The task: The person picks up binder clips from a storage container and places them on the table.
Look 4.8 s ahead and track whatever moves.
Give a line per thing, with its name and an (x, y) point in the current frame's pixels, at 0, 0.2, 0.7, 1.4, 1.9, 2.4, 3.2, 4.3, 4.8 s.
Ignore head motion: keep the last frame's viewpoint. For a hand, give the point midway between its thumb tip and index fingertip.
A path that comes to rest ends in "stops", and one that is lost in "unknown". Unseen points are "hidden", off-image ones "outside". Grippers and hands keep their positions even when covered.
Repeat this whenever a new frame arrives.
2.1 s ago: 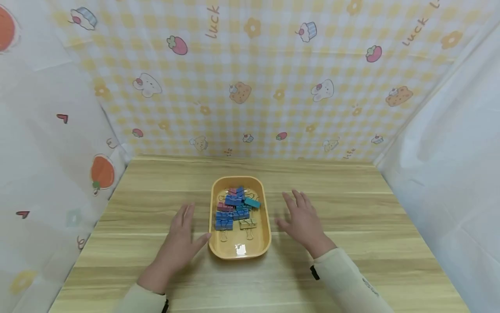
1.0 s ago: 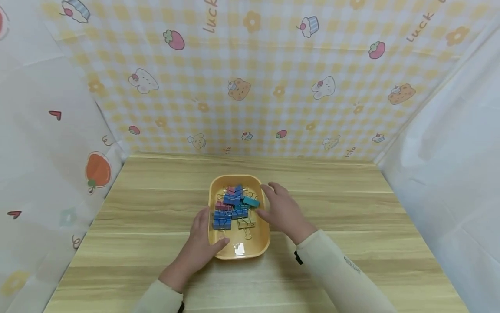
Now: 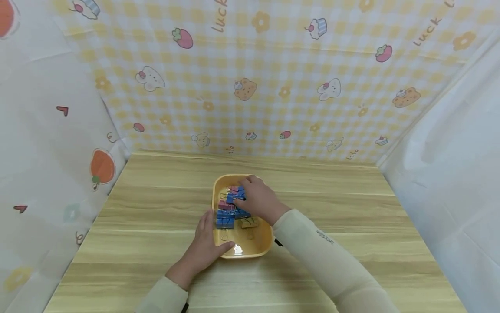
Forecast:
blue binder clip: (235, 197) (235, 197) (233, 199) hidden hidden hidden hidden (240, 187) (257, 188)
right hand: (233, 193) (232, 192) (231, 193) (224, 201) (224, 205) (223, 204) (223, 202) (237, 193) (253, 191)

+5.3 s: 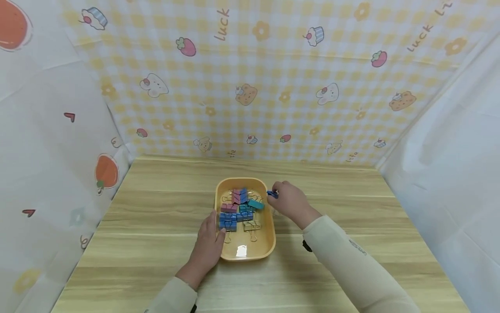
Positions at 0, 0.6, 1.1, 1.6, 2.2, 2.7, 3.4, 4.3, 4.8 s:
blue binder clip: (273, 194) (280, 200) (283, 206) (283, 212) (281, 215) (280, 215) (279, 215) hidden hidden
right hand: (269, 196) (277, 203) (281, 210) (281, 217) (279, 219) (279, 219) (278, 219) (275, 202) (267, 194)

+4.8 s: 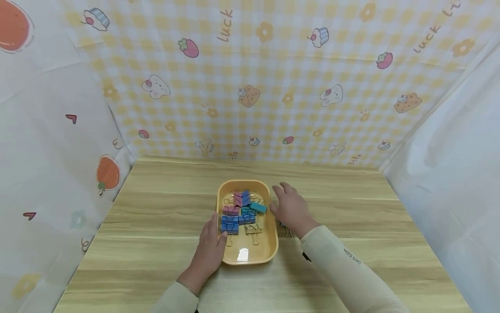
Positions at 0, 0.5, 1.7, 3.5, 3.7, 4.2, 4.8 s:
right hand: (270, 196) (256, 194) (247, 208) (250, 216) (250, 216) (249, 214) (250, 211)

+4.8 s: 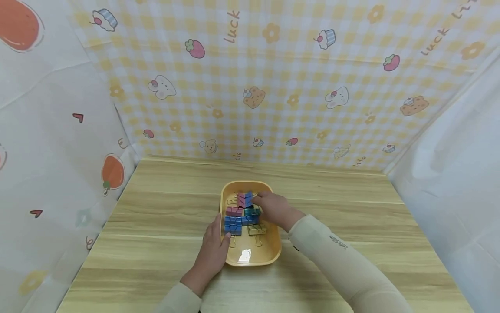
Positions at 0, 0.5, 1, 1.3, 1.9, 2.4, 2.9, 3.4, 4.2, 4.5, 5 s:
right hand: (254, 212) (255, 210) (263, 207) (268, 207) (281, 209) (290, 211) (298, 216) (303, 221) (305, 225) stops

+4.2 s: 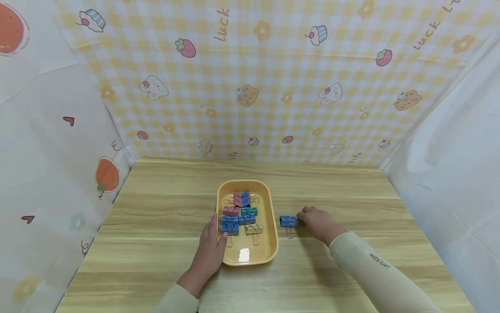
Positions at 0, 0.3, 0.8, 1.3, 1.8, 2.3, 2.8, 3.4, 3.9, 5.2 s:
right hand: (301, 222) (301, 224) (302, 224) (302, 226) (302, 227) (302, 230) (303, 230) (300, 226) (293, 216) (267, 211)

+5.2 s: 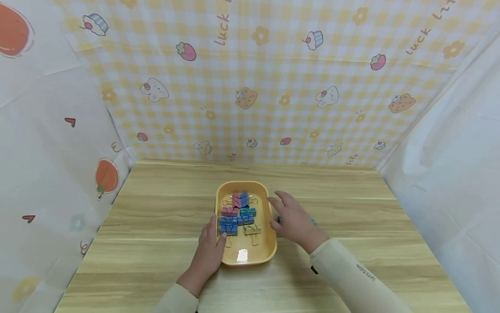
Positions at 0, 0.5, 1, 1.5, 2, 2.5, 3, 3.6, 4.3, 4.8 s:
right hand: (266, 211) (255, 217) (246, 226) (243, 233) stops

